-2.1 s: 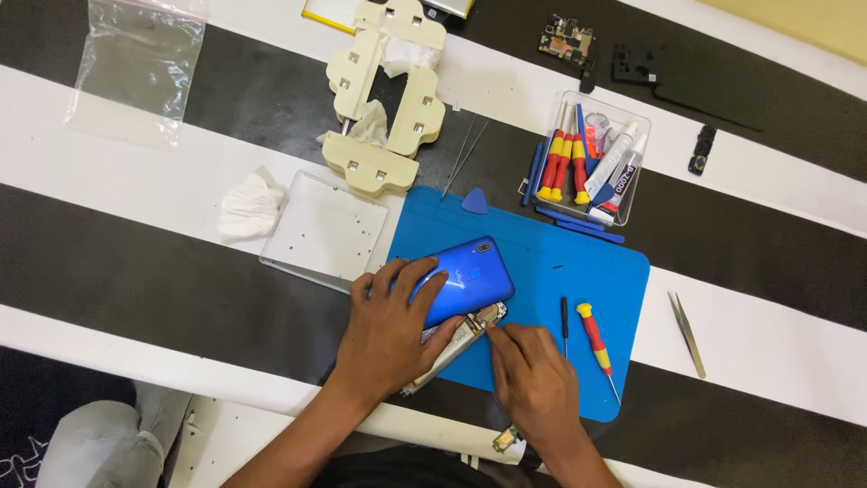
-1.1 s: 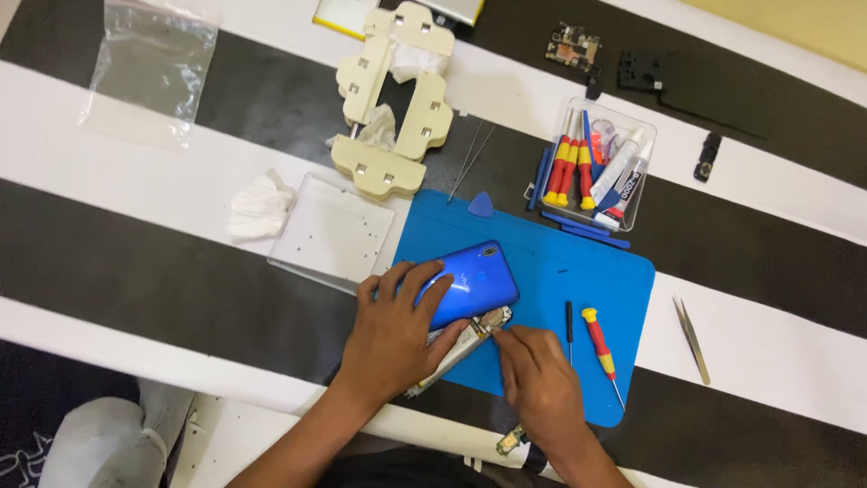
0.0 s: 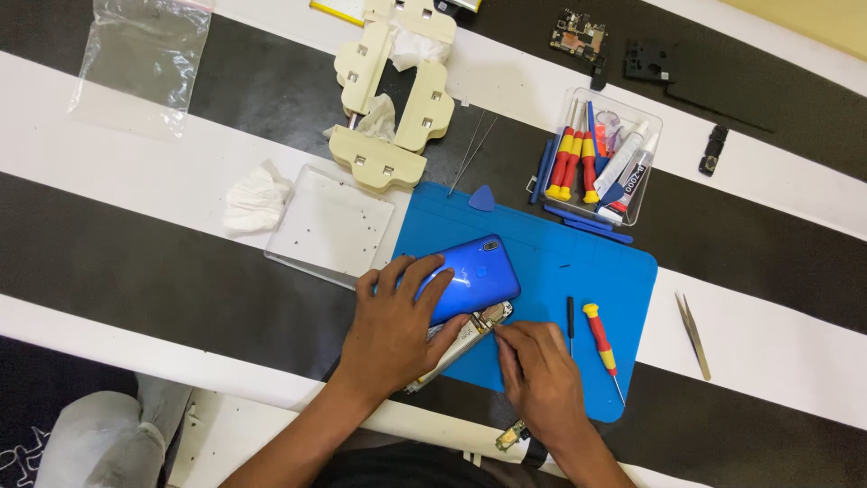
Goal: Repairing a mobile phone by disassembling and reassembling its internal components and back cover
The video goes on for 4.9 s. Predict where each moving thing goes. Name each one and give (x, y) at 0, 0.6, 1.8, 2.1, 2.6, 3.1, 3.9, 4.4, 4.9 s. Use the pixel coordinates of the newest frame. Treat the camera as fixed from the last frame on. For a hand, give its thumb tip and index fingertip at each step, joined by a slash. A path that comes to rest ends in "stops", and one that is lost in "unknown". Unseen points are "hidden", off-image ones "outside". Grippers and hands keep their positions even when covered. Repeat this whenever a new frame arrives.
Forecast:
blue phone back cover: (458, 279) (458, 280) (457, 280) (457, 280) (450, 281) (450, 280) (443, 291) stops
left hand: (465, 317)/(450, 272) (465, 318)/(450, 273) (464, 317)/(450, 272) (465, 317)/(450, 272) (464, 319)/(457, 279) (461, 322)/(457, 283) (497, 387)/(510, 360) (501, 402)/(515, 372) (500, 405)/(511, 373)
right hand: (496, 343)/(498, 326) (497, 344)/(498, 323) (503, 350)/(499, 324) (501, 347)/(501, 328) (503, 348)/(497, 324) (502, 351)/(496, 324) (583, 325)/(594, 315) (556, 326)/(569, 291) (573, 332)/(577, 321)

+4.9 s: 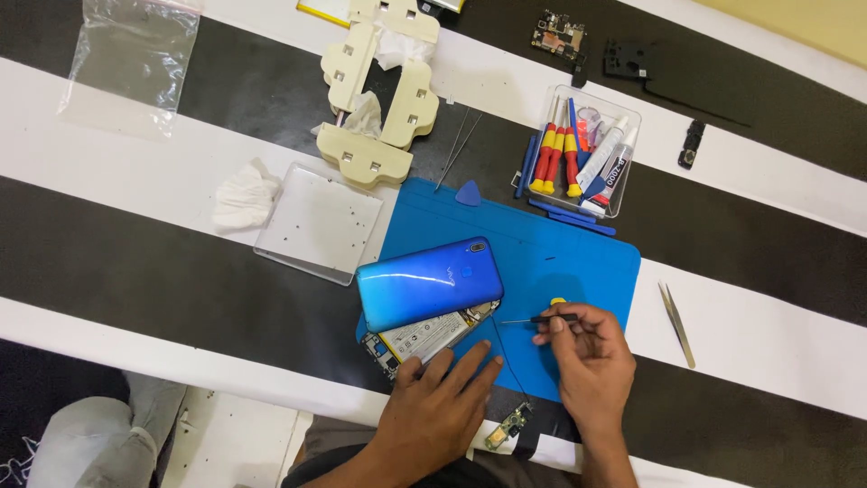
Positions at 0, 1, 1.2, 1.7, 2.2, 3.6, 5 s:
small black screwdriver: (539, 320) (519, 272) stops
red and yellow screwdriver: (558, 302) (573, 327) (556, 295) stops
metal tweezers: (677, 325) (677, 325) (677, 325) (662, 310) (545, 323) (537, 313) (535, 313)
left hand: (487, 394)/(497, 362) (486, 384)/(507, 355) (485, 385)/(502, 356) (488, 388)/(499, 354) (485, 381)/(496, 350) (487, 383)/(496, 354) (487, 376)/(489, 339)
right hand: (557, 322)/(561, 310) (559, 340)/(581, 316) (638, 322)/(662, 304) (655, 320)/(657, 313) (518, 325)/(504, 318) (507, 311)/(495, 312) (505, 310)/(495, 311)

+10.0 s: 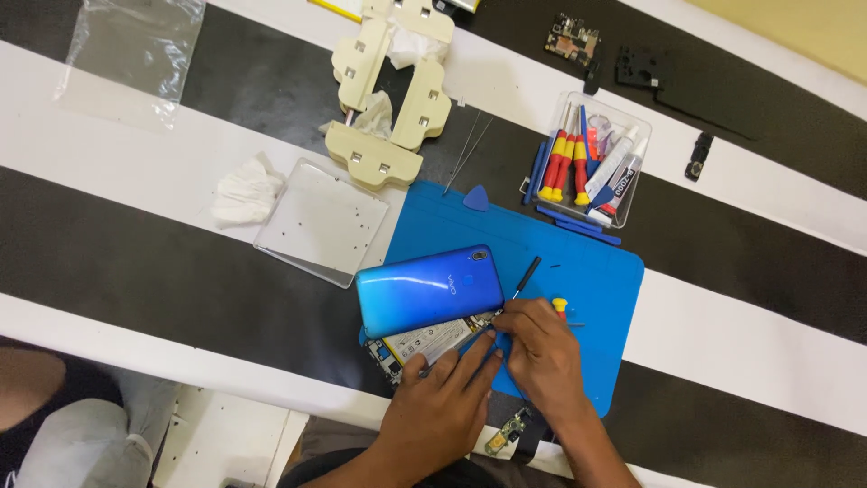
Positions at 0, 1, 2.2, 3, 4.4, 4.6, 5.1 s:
metal tweezers: (539, 323) (540, 323) (540, 324) (539, 323) (652, 319) stops
left hand: (488, 389)/(497, 355) (486, 390)/(497, 355) (488, 396)/(499, 356) (488, 394)/(500, 355) (395, 397)/(371, 332) (391, 396)/(364, 329) (394, 387)/(358, 321)
right hand: (517, 320)/(496, 326) (516, 319)/(495, 324) (514, 317)/(498, 325) (512, 316)/(500, 325) (554, 428)/(555, 404) (516, 430)/(520, 403) (489, 433)/(498, 399)

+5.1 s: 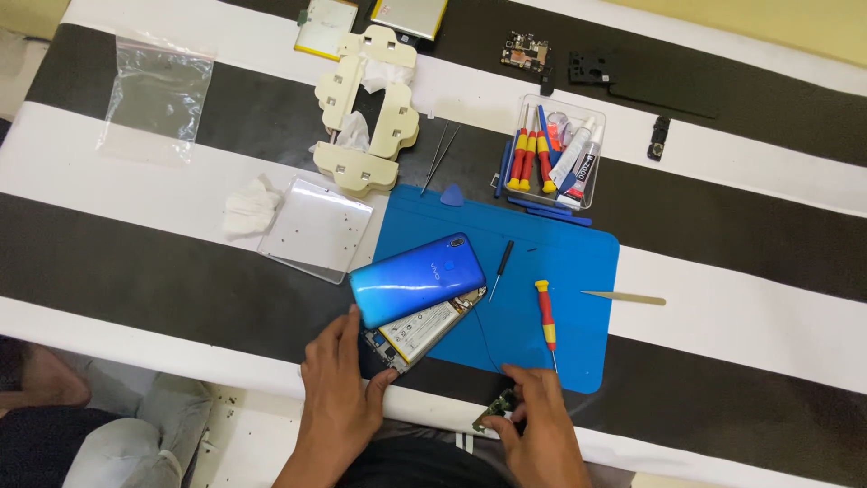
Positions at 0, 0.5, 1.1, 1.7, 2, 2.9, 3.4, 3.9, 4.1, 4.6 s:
blue phone back cover: (417, 279) (427, 284) (442, 284) (456, 284) (460, 281) stops
opened phone body with battery: (421, 327) (442, 330) (461, 328) (477, 326) (483, 326) stops
small green circuit board with cable: (497, 408) (484, 393) (504, 357) (492, 387) (489, 381) (482, 372) (482, 372) (482, 372) stops
left hand: (393, 375)/(356, 314) (432, 377)/(374, 321) (459, 375)/(395, 322) (457, 379)/(429, 325) (458, 378)/(451, 334) (468, 383)/(464, 364) (467, 380)/(465, 363) (467, 381)/(464, 362) (467, 381)/(464, 362) (451, 361)/(417, 303)
right hand: (485, 413)/(491, 380) (493, 396)/(503, 357) (514, 361)/(528, 324) (509, 379)/(531, 355) (514, 374)/(528, 347) (515, 286)/(515, 282) (514, 287)/(513, 283) (526, 318)/(525, 307) (513, 336)/(517, 314) (508, 354)/(515, 334)

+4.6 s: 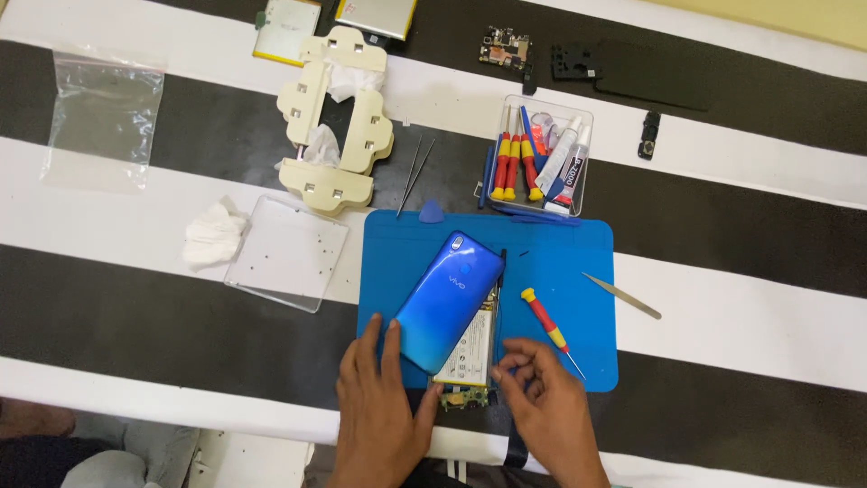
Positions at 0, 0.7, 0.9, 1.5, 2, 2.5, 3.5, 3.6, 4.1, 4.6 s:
blue phone back cover: (447, 301) (463, 305) (463, 306) (470, 301) (476, 297) (523, 299) (534, 353) (505, 355) (447, 343) (455, 361)
opened phone body with battery: (471, 346) (469, 372) (471, 372) (477, 328) stops
small green circuit board with cable: (465, 397) (465, 397) (465, 397) (470, 395) (488, 395) (488, 395) (488, 395) (486, 395) (477, 399) (541, 352)
left hand: (437, 385)/(399, 326) (442, 380)/(425, 330) (458, 383)/(426, 318) (445, 354)/(419, 305) (471, 365)/(441, 310) (486, 389)/(488, 332) (487, 358)/(486, 323) (495, 371)/(487, 328) (432, 347)/(429, 299) (433, 365)/(436, 313)
right hand: (497, 374)/(505, 351) (494, 391)/(501, 356) (485, 414)/(492, 366) (492, 415)/(492, 395) (495, 373)/(506, 345) (523, 347)/(534, 311) (552, 384)/(559, 361) (498, 410)/(516, 366) (506, 430)/(482, 383) (562, 358)/(550, 337)

